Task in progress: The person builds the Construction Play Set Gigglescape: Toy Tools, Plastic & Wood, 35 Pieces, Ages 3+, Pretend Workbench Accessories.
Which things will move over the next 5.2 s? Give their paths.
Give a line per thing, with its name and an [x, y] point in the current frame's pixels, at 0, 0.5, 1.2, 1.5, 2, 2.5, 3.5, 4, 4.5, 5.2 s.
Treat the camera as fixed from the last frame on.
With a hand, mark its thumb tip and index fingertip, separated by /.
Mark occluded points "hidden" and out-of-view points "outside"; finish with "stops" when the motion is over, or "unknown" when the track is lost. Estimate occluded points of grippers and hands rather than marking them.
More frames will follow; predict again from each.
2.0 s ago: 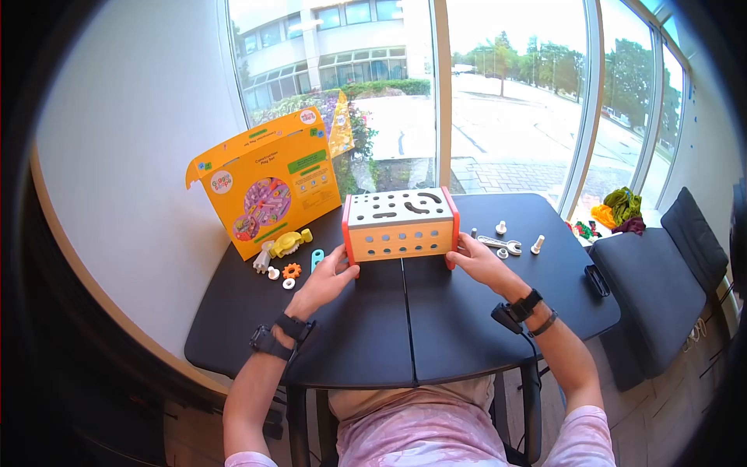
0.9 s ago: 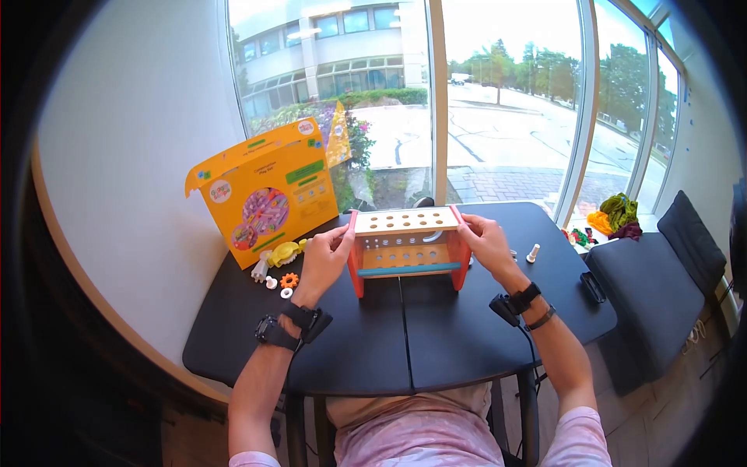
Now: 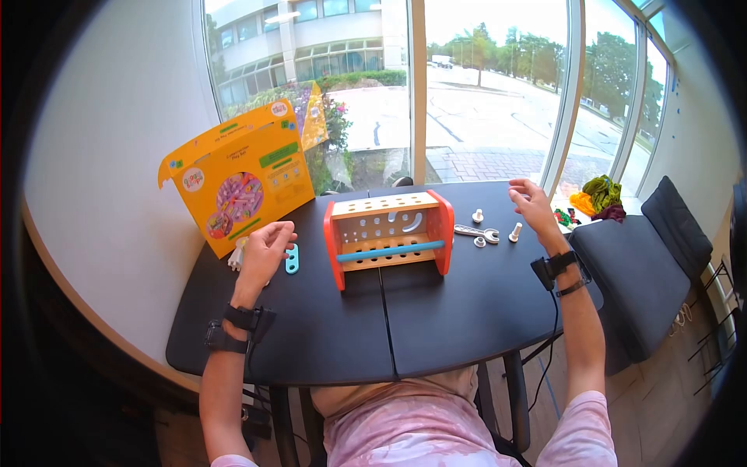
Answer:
silver toy wrench: [477, 233] [477, 233] [477, 233] [477, 233] [477, 233] [477, 233] [469, 233] [491, 272] [491, 279] [374, 316]
white toy nut: [263, 280] [263, 280] [263, 280] [263, 280] [263, 280] [263, 280] [263, 280] [263, 280] [262, 279] [344, 304]
left hand: [291, 225]/[293, 227] [268, 235]/[269, 231] [266, 241]/[265, 234] [266, 241]/[264, 235] [266, 242]/[264, 235] [266, 243]/[263, 236] [262, 246]/[259, 238] [254, 249]/[252, 241] [267, 286]/[263, 280] [336, 299]/[344, 302]
right hand: [512, 192]/[510, 185] [493, 219]/[491, 207] [462, 238]/[452, 228] [460, 240]/[450, 230] unknown

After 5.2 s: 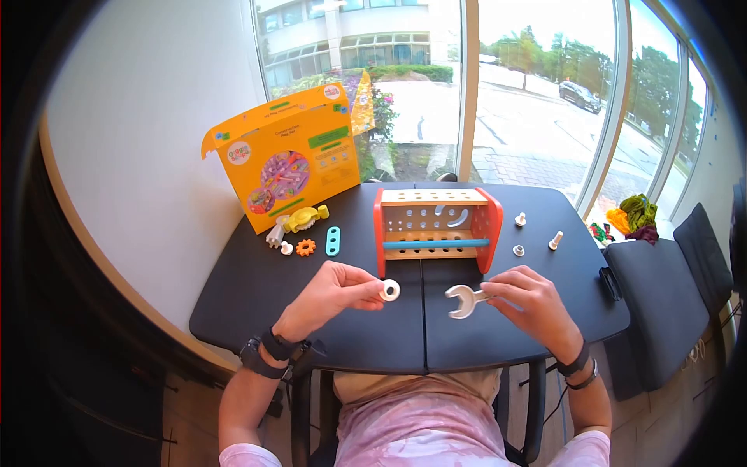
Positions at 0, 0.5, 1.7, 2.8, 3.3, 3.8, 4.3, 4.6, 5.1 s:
wooden toy toolbox with red ends: [437, 228] [437, 228] [437, 228] [437, 228] [437, 228] [437, 228] [437, 227] [451, 229] [462, 229]
silver toy wrench: [470, 299] [442, 306] [424, 328] [435, 302] [436, 297] [417, 279] [418, 270] [427, 261] [424, 259]
white toy nut: [390, 291] [417, 311] [415, 302] [432, 274] [432, 272] [415, 258] hidden hidden hidden
white toy bolt: [286, 249] [286, 249] [286, 249] [286, 246] [292, 240] [345, 240] [368, 237] [380, 241] [388, 243]
left hand: [381, 285]/[387, 290] [407, 305]/[414, 307] [405, 291]/[412, 296] [286, 245]/[284, 234] [297, 242]/[290, 235] [350, 243]/[348, 240] [374, 243]/[378, 226] [386, 248]/[391, 226] [390, 251]/[383, 236]
right hand: [493, 301]/[487, 289] [471, 309]/[460, 293] [429, 339]/[417, 333] [443, 313]/[429, 308] [443, 310]/[431, 304] [424, 287]/[419, 280] [422, 272]/[418, 267] [433, 266]/[428, 260] [429, 260]/[422, 259]

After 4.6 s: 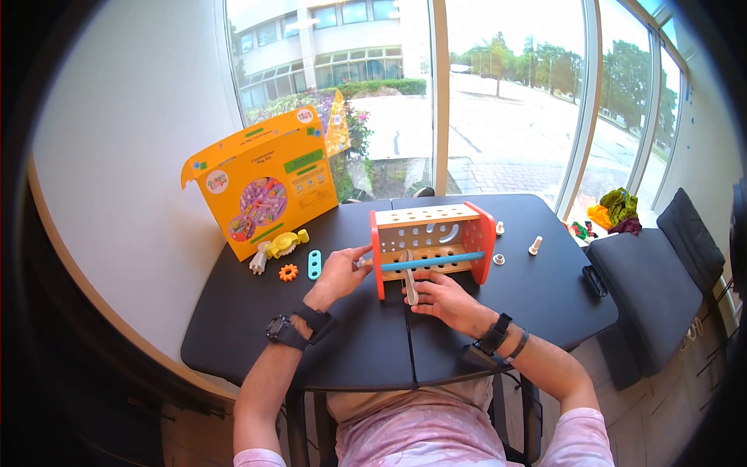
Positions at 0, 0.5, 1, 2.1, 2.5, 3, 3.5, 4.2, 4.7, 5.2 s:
white toy bolt: [362, 263] [370, 264] [377, 259] [380, 253] hidden hidden hidden hidden hidden hidden
left hand: [369, 269]/[372, 247] [373, 271]/[364, 257] [377, 268]/[373, 253] [378, 253]/[380, 247] [377, 255]/[380, 246] [377, 253]/[378, 243] [376, 252]/[379, 252] [376, 248]/[377, 241] [378, 245]/[381, 239] [378, 251]/[381, 256]
right hand: [416, 283]/[411, 278] [412, 278]/[405, 277] [400, 276]/[396, 273] [403, 271]/[397, 269] [406, 277]/[399, 272] [407, 274]/[403, 273] [404, 276]/[398, 272] stops

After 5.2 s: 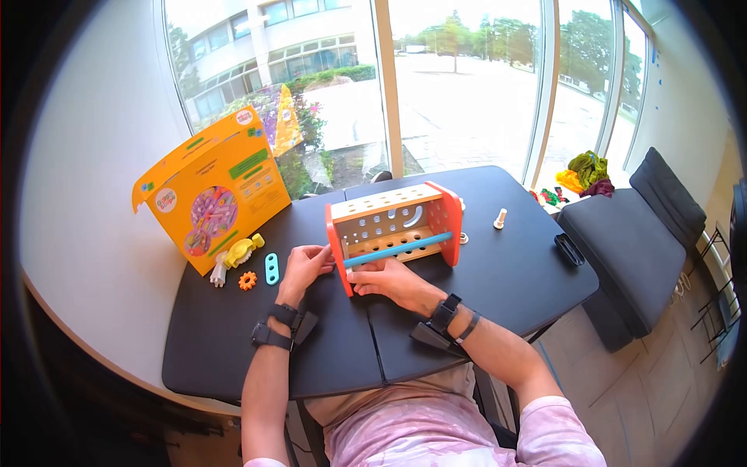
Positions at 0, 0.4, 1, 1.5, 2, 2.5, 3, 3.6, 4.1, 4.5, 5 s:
wooden toy toolbox with red ends: [393, 232] [393, 232] [393, 232] [393, 232] [391, 234] [346, 248] [341, 250] [327, 247] stops
silver toy wrench: [349, 270] [349, 269] [348, 269] [361, 283] [382, 306] [488, 253] [474, 242] [355, 260] [351, 266] [359, 278] [376, 279]
dark gray toy nut: hidden hidden hidden hidden hidden [438, 232] [438, 232] [438, 232] [440, 232] [441, 239] [443, 253]
left hand: [329, 247]/[335, 251] [332, 247]/[338, 250] [332, 249]/[334, 248] [316, 222]/[316, 205] [328, 232]/[325, 215] [277, 238]/[288, 227] [283, 240]/[280, 227] [357, 277]/[370, 278] [352, 270]/[363, 268] [361, 289]/[372, 279] [349, 301]/[353, 280]
right hand: [350, 275]/[347, 273] [351, 275]/[348, 273] [351, 277]/[347, 272] [364, 289]/[358, 278] [397, 317]/[389, 320] [502, 269]/[503, 262] [486, 264]/[488, 254] [416, 279]/[416, 268] [446, 246]/[444, 241] [449, 250]/[448, 248] [451, 256]/[448, 245]

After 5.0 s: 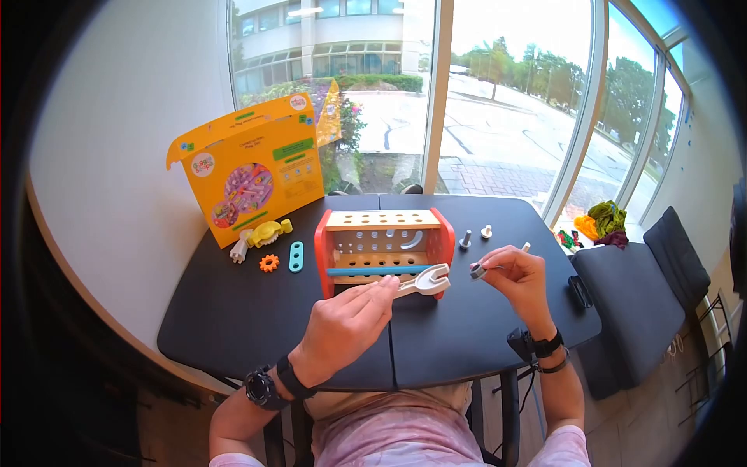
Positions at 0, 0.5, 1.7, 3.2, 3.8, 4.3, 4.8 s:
silver toy wrench: [418, 285] [436, 300] [408, 302] [402, 250] stops
dark gray toy nut: [477, 272] [461, 294] [413, 271] hidden hidden hidden hidden
dark gray toy bolt: [466, 239] [466, 239] [466, 239] [400, 206] stops
left hand: [386, 300]/[396, 281] [393, 316]/[406, 301] [406, 318]/[412, 308] [403, 253]/[410, 249] [404, 246]/[410, 240] stops
right hand: [483, 276]/[483, 266] [469, 300]/[474, 299] [484, 235]/[474, 222] [398, 197]/[402, 193] [399, 199]/[402, 194] [399, 203]/[400, 199] [397, 206]/[401, 204]

